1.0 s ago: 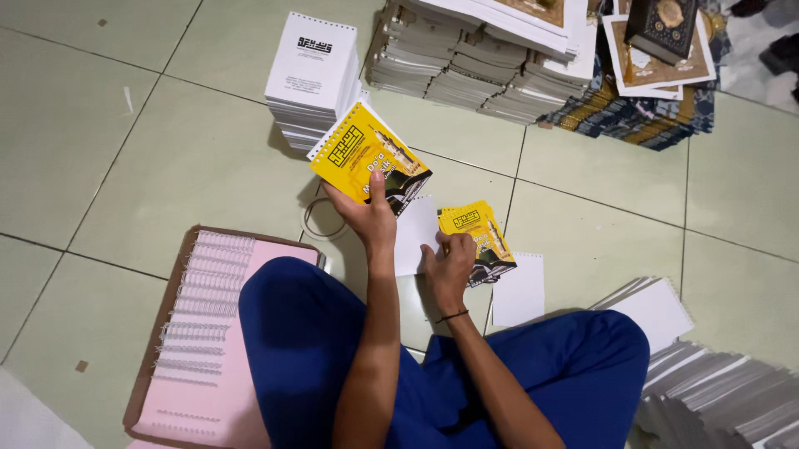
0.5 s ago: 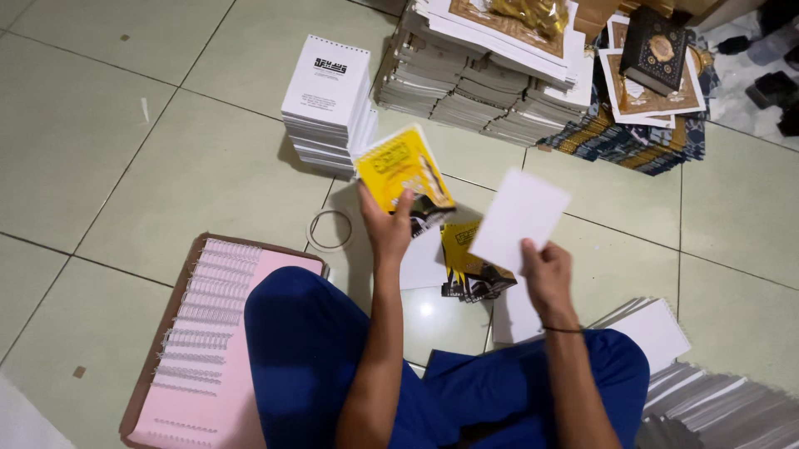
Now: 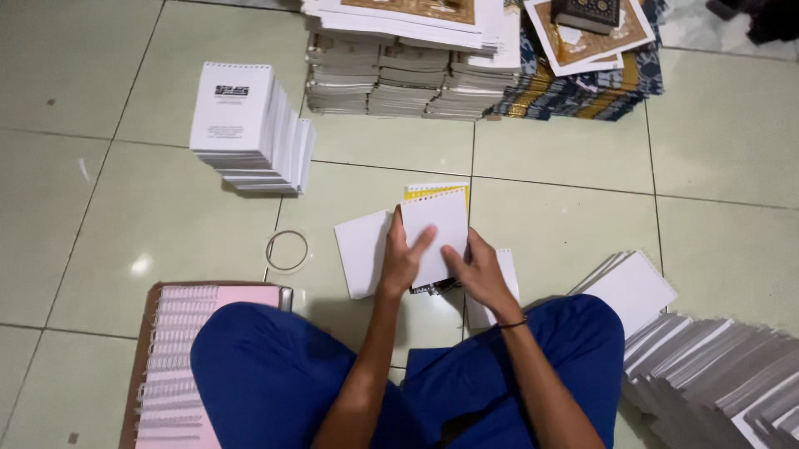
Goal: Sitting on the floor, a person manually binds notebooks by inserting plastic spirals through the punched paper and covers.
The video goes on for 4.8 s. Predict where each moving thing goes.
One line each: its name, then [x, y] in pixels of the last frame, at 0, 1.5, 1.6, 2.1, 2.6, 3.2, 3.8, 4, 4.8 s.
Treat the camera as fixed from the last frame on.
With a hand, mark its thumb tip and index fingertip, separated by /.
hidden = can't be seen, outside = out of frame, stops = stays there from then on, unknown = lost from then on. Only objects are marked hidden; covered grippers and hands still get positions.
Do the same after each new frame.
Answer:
punched notebook with yellow cover: [436, 232] [447, 247] [449, 249] [508, 259] [357, 199] [359, 239] [487, 316] [469, 324] [469, 352]
white binding spiral: hidden hidden hidden hidden [455, 273] [439, 258] [561, 297] [523, 288] [489, 307]
left hand: [436, 227]/[419, 204] [449, 254]/[433, 228] [451, 253]/[430, 221] [497, 269]/[479, 229] [379, 207]/[318, 166] [369, 245]/[326, 202] [490, 323]/[461, 253] [479, 329]/[452, 262] [468, 353]/[467, 293]
right hand: [444, 246]/[447, 239] [453, 266]/[459, 241] [454, 271]/[460, 243] [496, 279]/[516, 254] [438, 270]/[440, 255] [439, 270]/[442, 259] [534, 314]/[567, 293] [497, 292]/[522, 286] [467, 325]/[457, 305]

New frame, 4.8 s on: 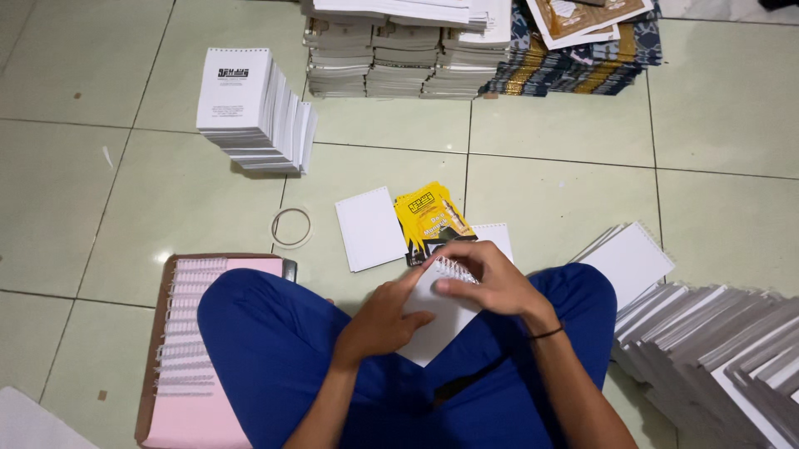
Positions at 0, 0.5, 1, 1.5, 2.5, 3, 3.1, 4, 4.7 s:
punched notebook with yellow cover: [437, 312] [434, 314] [432, 318] [432, 319] [451, 364] [440, 359] [441, 359] [422, 355] [422, 358]
white binding spiral: [454, 268] [448, 266] [443, 269] [446, 274] [464, 390] [448, 394] [446, 395] [423, 380] [425, 383]
left hand: [437, 313]/[438, 258] [434, 320]/[432, 274] [428, 323]/[429, 278] [424, 324]/[427, 281] [436, 368]/[442, 363] [419, 346]/[459, 340] [420, 345]/[458, 345] [395, 348]/[432, 341] [399, 365]/[429, 346]
right hand: [432, 285]/[426, 268] [435, 279]/[437, 275] [437, 275]/[436, 277] [442, 286]/[443, 283] [458, 390]/[465, 368] [445, 392]/[451, 379] [442, 392]/[451, 380] [418, 384]/[429, 365] [431, 378]/[441, 358]

